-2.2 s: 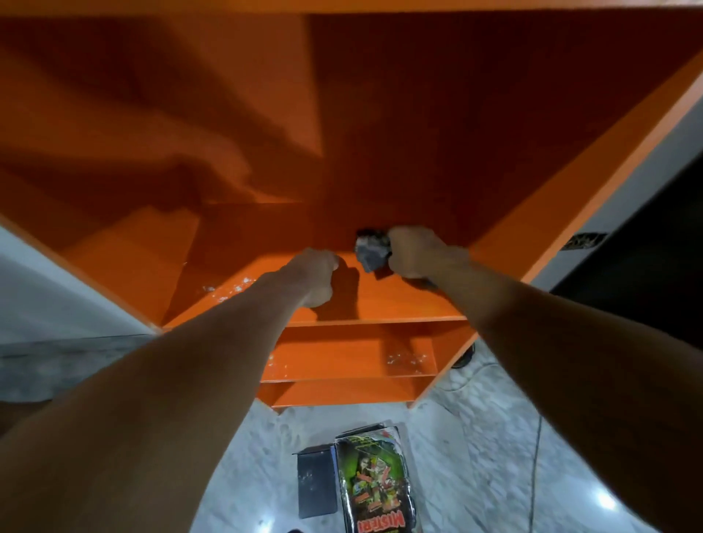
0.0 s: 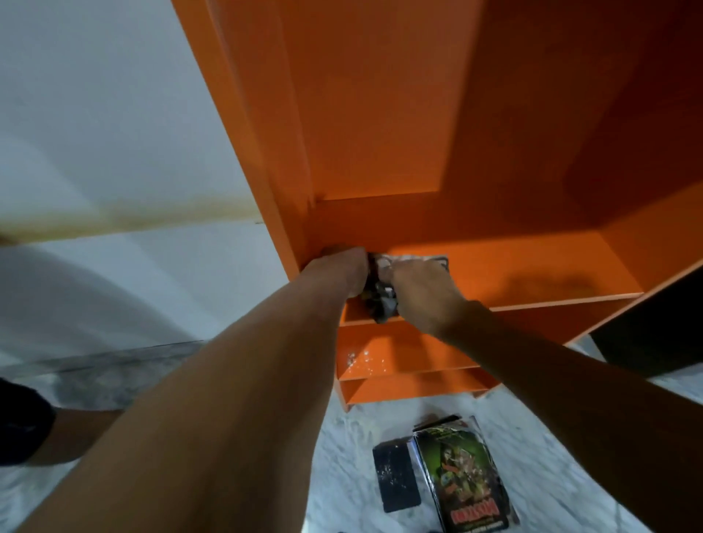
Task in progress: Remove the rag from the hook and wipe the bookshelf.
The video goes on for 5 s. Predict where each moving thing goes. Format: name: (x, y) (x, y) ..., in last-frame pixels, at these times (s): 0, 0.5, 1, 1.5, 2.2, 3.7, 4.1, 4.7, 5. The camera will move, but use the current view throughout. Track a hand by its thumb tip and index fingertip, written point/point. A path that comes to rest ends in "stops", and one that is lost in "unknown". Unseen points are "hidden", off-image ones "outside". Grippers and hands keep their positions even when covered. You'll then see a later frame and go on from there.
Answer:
grey plaid rag: (384, 286) (367, 241) (361, 301) (355, 335) (363, 326) (592, 337) (585, 337) (554, 394) (519, 401)
right hand: (396, 285)/(385, 281) (389, 242)/(383, 244) (372, 297)/(364, 291) (341, 349)/(343, 349) (357, 340)/(338, 328) (616, 339)/(587, 328) (612, 342)/(593, 318) (575, 401)/(578, 408) (529, 407)/(526, 400)

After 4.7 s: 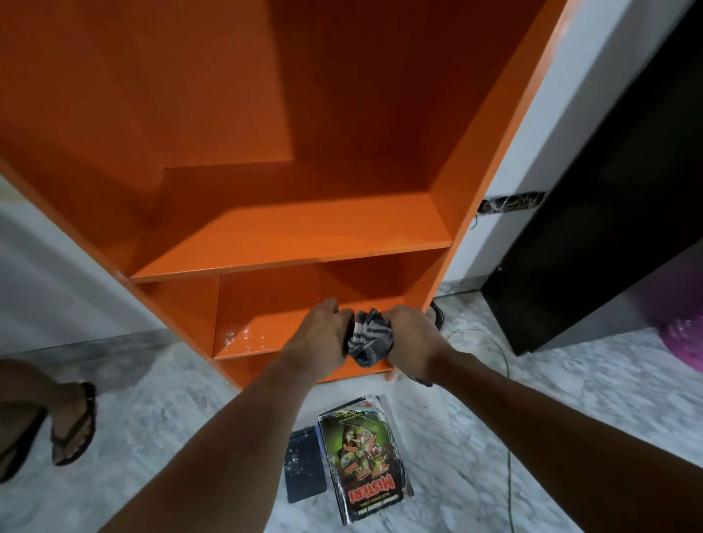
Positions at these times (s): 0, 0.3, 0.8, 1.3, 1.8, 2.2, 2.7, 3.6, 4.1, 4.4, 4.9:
grey plaid rag: (370, 336) (371, 359) (363, 297) (368, 330) (372, 310) (396, 354) (361, 315) (314, 380) (305, 327) (304, 336) (259, 372)
left hand: (343, 335)/(348, 334) (359, 356)/(359, 341) (347, 307)/(347, 308) (340, 326)/(333, 323) (345, 333)/(335, 310) (346, 334)/(336, 317) (347, 334)/(335, 328) (290, 341)/(278, 335) (286, 338)/(278, 334) (281, 341)/(273, 330) (204, 339)/(203, 329)
right hand: (391, 342)/(386, 345) (380, 363)/(378, 357) (375, 298)/(367, 291) (381, 328)/(366, 319) (383, 308)/(369, 292) (406, 350)/(391, 346) (370, 315)/(358, 304) (324, 379)/(320, 379) (316, 333)/(310, 330) (311, 337)/(312, 348) (269, 371)/(257, 363)

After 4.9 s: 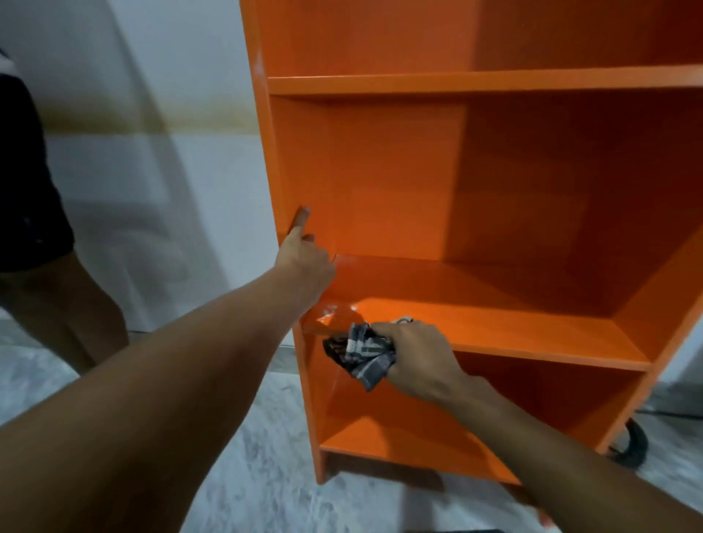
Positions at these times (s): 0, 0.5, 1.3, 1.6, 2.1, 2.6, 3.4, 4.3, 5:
grey plaid rag: (364, 353) (331, 301) (322, 329) (336, 317) (339, 366) (348, 351) (592, 383) (553, 400) (516, 394)
left hand: (303, 279)/(304, 273) (298, 287)/(291, 279) (299, 273)/(288, 279) (298, 273)/(288, 281) (297, 288)/(289, 281) (311, 303)/(307, 300) (509, 344)/(510, 336) (537, 351)/(515, 343) (482, 388)/(479, 387)
right hand: (379, 354)/(363, 337) (346, 304)/(337, 295) (341, 331)/(333, 331) (347, 322)/(333, 309) (361, 386)/(334, 360) (360, 352)/(344, 338) (621, 394)/(582, 366) (588, 410)/(563, 397) (533, 403)/(522, 388)

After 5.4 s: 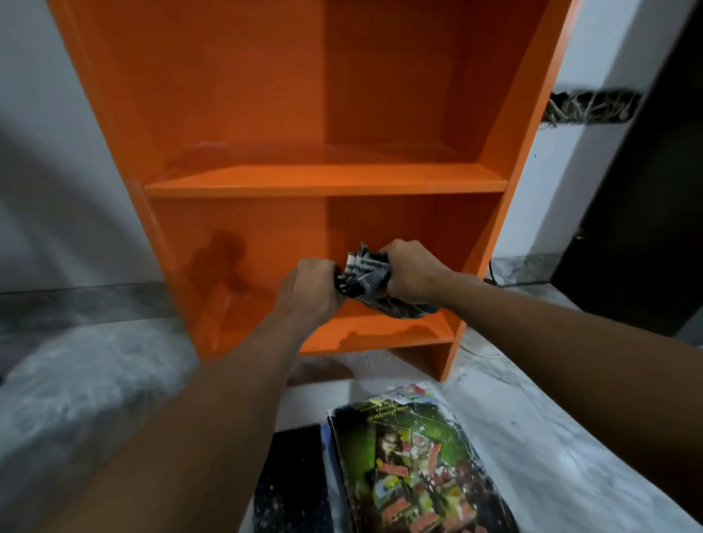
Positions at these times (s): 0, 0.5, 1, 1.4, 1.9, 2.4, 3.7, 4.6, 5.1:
grey plaid rag: (369, 279) (351, 289) (375, 292) (376, 297) (403, 356) (412, 347) (424, 364) (352, 317) (343, 311)
left hand: (339, 281)/(332, 288) (325, 299)/(321, 308) (356, 295)/(351, 300) (359, 309)/(356, 306) (372, 347)/(361, 335) (368, 348)/(364, 331) (358, 349)/(354, 335) (296, 350)/(306, 329) (289, 338)/(289, 334)
right hand: (382, 281)/(379, 269) (366, 293)/(357, 279) (383, 298)/(387, 284) (391, 298)/(393, 295) (419, 348)/(396, 344) (424, 349)/(421, 343) (439, 356)/(438, 353) (363, 317)/(362, 310) (346, 312)/(340, 301)

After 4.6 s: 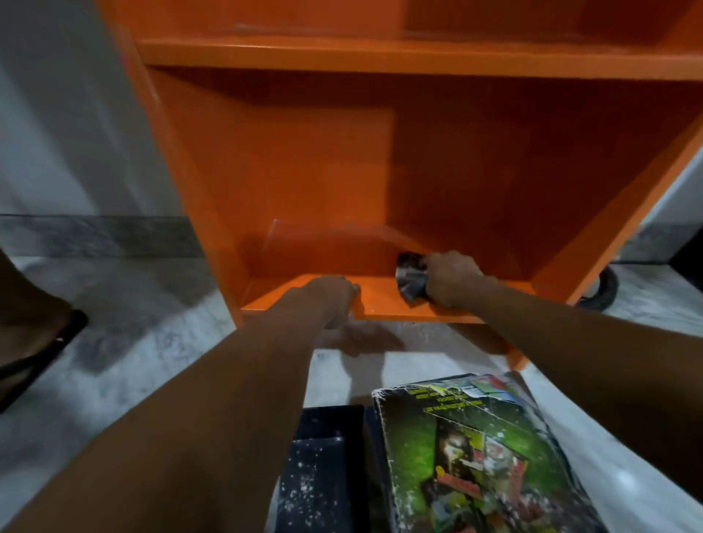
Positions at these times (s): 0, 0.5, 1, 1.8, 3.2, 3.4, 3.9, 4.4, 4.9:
grey plaid rag: (413, 277) (405, 267) (326, 312) (261, 295) (283, 321) (332, 322) (502, 332) (516, 345) (491, 283)
left hand: (339, 310)/(352, 286) (331, 294)/(332, 289) (304, 292)/(312, 282) (219, 264)/(211, 253) (232, 274)/(232, 268) (263, 302)/(262, 300) (379, 308)/(382, 285) (435, 312)/(439, 297) (436, 309)/(438, 300)
right hand: (428, 278)/(427, 269) (409, 268)/(401, 254) (336, 333)/(345, 320) (270, 304)/(259, 285) (292, 335)/(277, 324) (342, 335)/(323, 323) (516, 344)/(486, 329) (524, 339)/(524, 329) (512, 285)/(499, 274)

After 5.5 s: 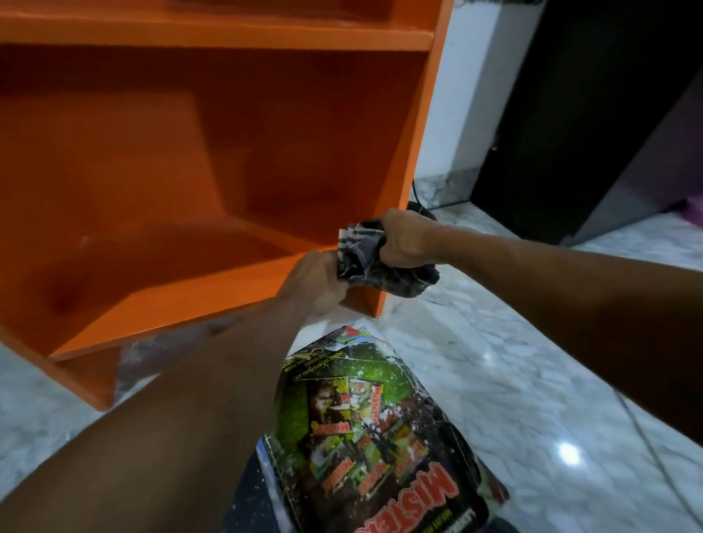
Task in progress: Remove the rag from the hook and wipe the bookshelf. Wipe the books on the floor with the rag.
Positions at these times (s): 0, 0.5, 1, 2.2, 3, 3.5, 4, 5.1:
grey plaid rag: (371, 257) (368, 235) (309, 308) (355, 316) (363, 185) (364, 133) (375, 164) (357, 284)
green and black Misteri magazine: (368, 434) (368, 434) (368, 434) (358, 428) (352, 297) (329, 284) (324, 272) (349, 286)
left hand: (341, 282)/(348, 279) (339, 248)/(327, 246) (290, 321)/(272, 318) (314, 377)/(313, 373) (275, 213)/(231, 211) (254, 194)/(212, 181) (248, 176)/(155, 150) (142, 89)/(263, 155)
right hand: (383, 249)/(384, 253) (382, 243)/(384, 227) (329, 309)/(332, 293) (378, 323)/(386, 315) (378, 199)/(341, 134) (386, 169)/(365, 62) (383, 167)/(360, 70) (365, 277)/(317, 228)

